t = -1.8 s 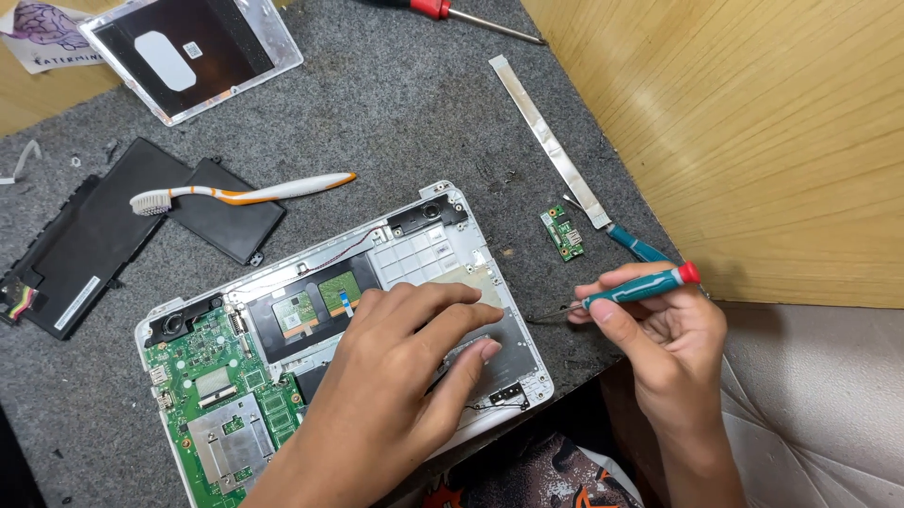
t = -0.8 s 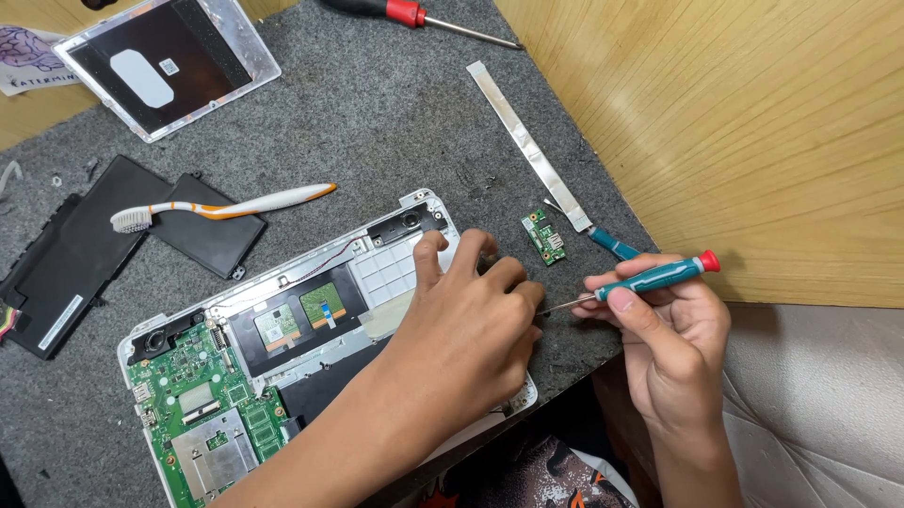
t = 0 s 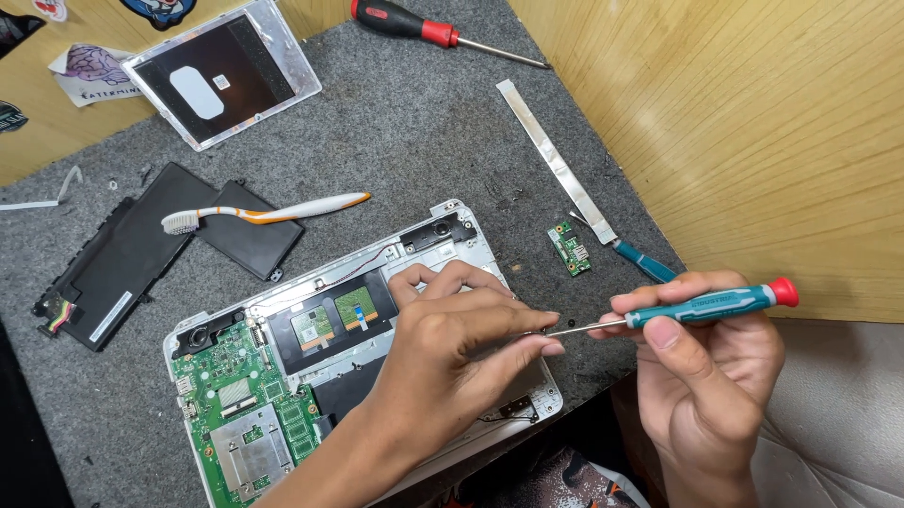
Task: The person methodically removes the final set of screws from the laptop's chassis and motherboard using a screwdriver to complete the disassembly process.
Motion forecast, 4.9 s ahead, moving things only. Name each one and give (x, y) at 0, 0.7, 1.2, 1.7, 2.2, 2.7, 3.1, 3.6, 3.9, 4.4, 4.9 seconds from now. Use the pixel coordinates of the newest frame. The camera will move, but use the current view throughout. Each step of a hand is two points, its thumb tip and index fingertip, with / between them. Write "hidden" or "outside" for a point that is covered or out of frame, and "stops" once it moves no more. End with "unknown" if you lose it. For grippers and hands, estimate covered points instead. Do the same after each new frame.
teal precision screwdriver with red cap: (681, 312) (680, 315) (671, 321) (671, 327) (669, 327) (662, 319) (641, 285) (635, 291) (640, 290) (631, 286) (655, 296)
tiny screw: (547, 336) (537, 332) (530, 327) (530, 327) (531, 328) (524, 323) (519, 303) (511, 304) (514, 303) hidden hidden
left hand: (561, 349)/(558, 326) (555, 345)/(551, 324) (547, 344)/(543, 325) (547, 341)/(544, 322) (546, 343)/(543, 324) (546, 346)/(532, 311) (502, 306)/(505, 294) (515, 319)/(520, 308) (513, 316)/(518, 309) (512, 313)/(519, 303) (469, 283)/(483, 277)
right hand: (660, 325)/(664, 293) (656, 325)/(676, 297) (646, 331)/(665, 303) (647, 344)/(663, 316) (649, 340)/(661, 317) (639, 331)/(650, 308) (623, 299)/(637, 268) (613, 305)/(628, 275) (620, 300)/(636, 275) (609, 295)/(620, 269) (636, 309)/(643, 288)

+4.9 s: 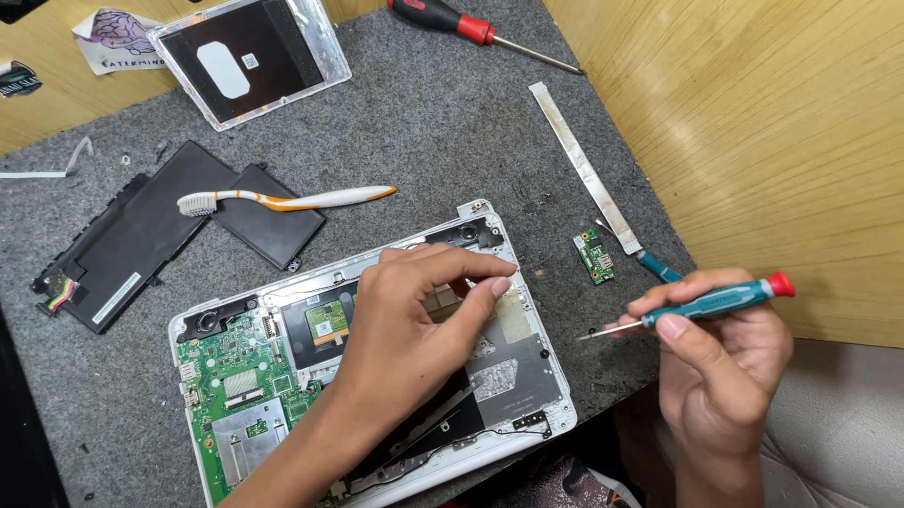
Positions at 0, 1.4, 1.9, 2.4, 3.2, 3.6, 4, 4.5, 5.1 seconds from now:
teal precision screwdriver with red cap: (689, 309) (665, 333) (674, 282) (689, 342) (669, 355) (658, 345) (653, 298) (633, 281) (603, 268)
tiny screw: hidden hidden (539, 310) (541, 315) (540, 305) (534, 299) (530, 290) (505, 271) (488, 252)
left hand: (504, 284)/(517, 280) (541, 365)/(533, 364) (529, 313)/(516, 293) (542, 322)/(544, 305) (531, 315)/(538, 285) (531, 308)/(537, 279) (515, 304)/(533, 281) (499, 282)/(504, 261) (494, 267)/(495, 246)
right hand: (669, 321)/(677, 300) (642, 342)/(649, 320) (663, 296)/(671, 262) (658, 353)/(685, 326) (624, 342)/(663, 342) (615, 332)/(649, 329) (625, 301)/(652, 280) (600, 280)/(625, 267) (567, 266)/(595, 255)

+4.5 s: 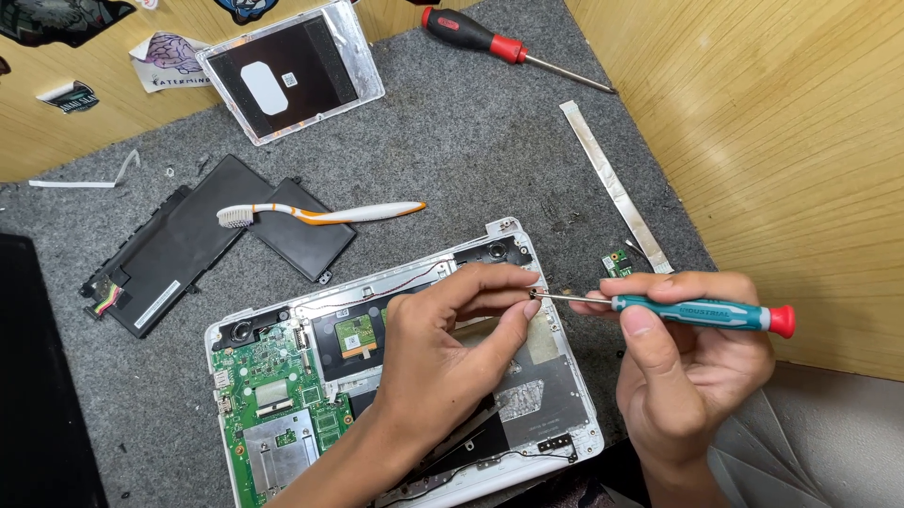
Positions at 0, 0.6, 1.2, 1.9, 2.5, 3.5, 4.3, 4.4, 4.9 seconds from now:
teal precision screwdriver with red cap: (667, 309) (637, 295) (639, 279) (639, 259) (625, 229) (606, 234) (615, 215) stops
tiny screw: (535, 294) (518, 273) (519, 277) (517, 278) hidden (522, 291) hidden hidden hidden
left hand: (529, 304)/(535, 283) (524, 289)/(525, 268) (513, 286)/(523, 266) (511, 286)/(528, 255) (486, 276)/(496, 263) (509, 309)/(502, 282) (507, 282)/(503, 256) (508, 284)/(504, 254) (513, 283)/(514, 234)
right hand: (632, 306)/(658, 294) (599, 291)/(628, 281) (604, 278)/(625, 264) (610, 258)/(627, 247) (589, 229)/(599, 223) (583, 239)/(589, 226) (586, 211)/(599, 204) (584, 213)/(597, 205) (581, 217)/(592, 207)

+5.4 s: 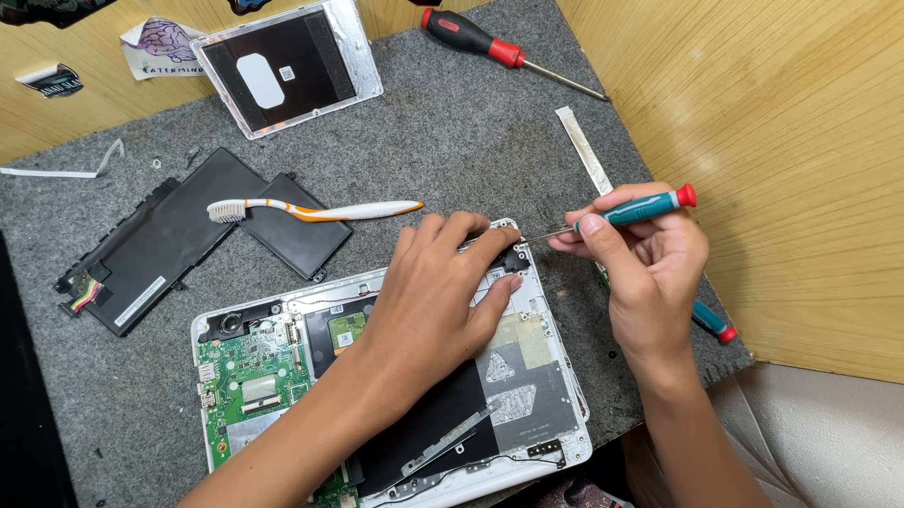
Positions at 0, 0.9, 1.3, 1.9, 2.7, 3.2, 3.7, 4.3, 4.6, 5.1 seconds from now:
teal precision screwdriver with red cap: (614, 217) (612, 220) (610, 222) (614, 223) (620, 240) (624, 235) (608, 235) stops
left hand: (516, 281)/(516, 234) (510, 283)/(511, 235) (512, 282)/(512, 236) (500, 301)/(484, 215) (499, 304)/(480, 237) (495, 275)/(499, 246) (491, 276)/(495, 252) (481, 276)/(516, 244) (484, 281)/(521, 254) (486, 284)/(519, 250)
right hand: (584, 215)/(598, 207) (581, 218)/(594, 211) (580, 221)/(593, 213) (583, 220)/(595, 213) (589, 239)/(604, 231) (594, 230)/(607, 226) (580, 228)/(595, 223) (577, 233)/(592, 224) (575, 236)/(590, 227) (570, 225)/(589, 221)

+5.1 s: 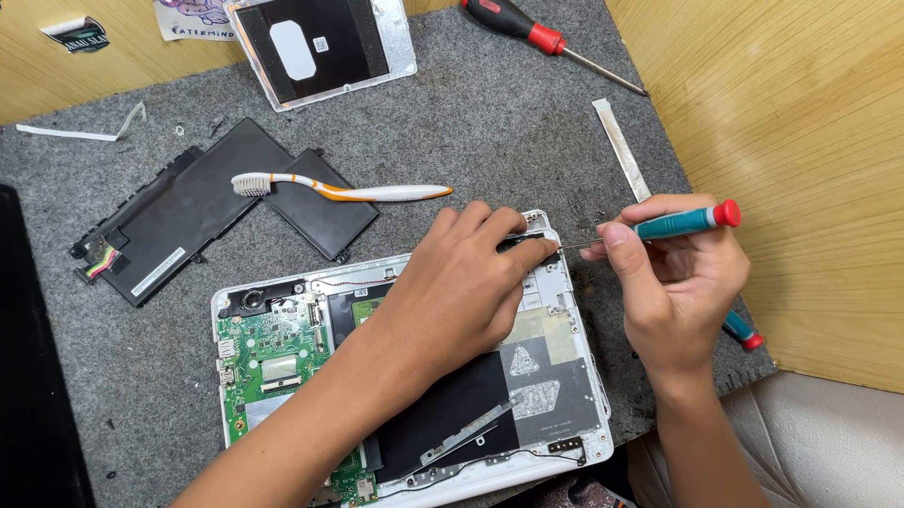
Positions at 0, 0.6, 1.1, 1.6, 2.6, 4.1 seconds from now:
teal precision screwdriver with red cap: (653, 230) (622, 220) hidden hidden hidden hidden
left hand: (516, 277)/(552, 244) (569, 223)/(595, 168) (647, 232)/(716, 196) (656, 235)/(721, 199) (684, 241)/(719, 211) (691, 239)/(726, 206)
right hand: (611, 221)/(631, 217) (570, 217)/(608, 223) (626, 241)/(658, 268) (612, 237)/(618, 200) (618, 204)/(653, 232) (615, 196)/(622, 215)

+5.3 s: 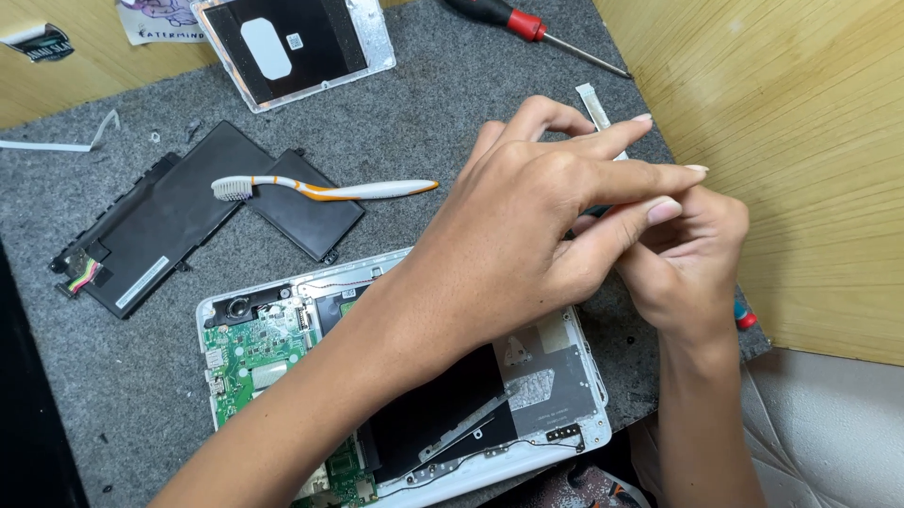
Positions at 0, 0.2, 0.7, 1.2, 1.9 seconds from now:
teal precision screwdriver with red cap: (600, 210) (703, 216) (732, 311) (747, 292) (761, 292)
left hand: (658, 213)/(701, 178) (744, 243)/(824, 124) (662, 309)/(660, 300) (617, 340)/(599, 330) (644, 316)/(633, 315)
right hand: (600, 214)/(591, 218) (713, 220)/(707, 207) (728, 311)/(735, 289) (749, 293)/(750, 263) (768, 288)/(782, 263)

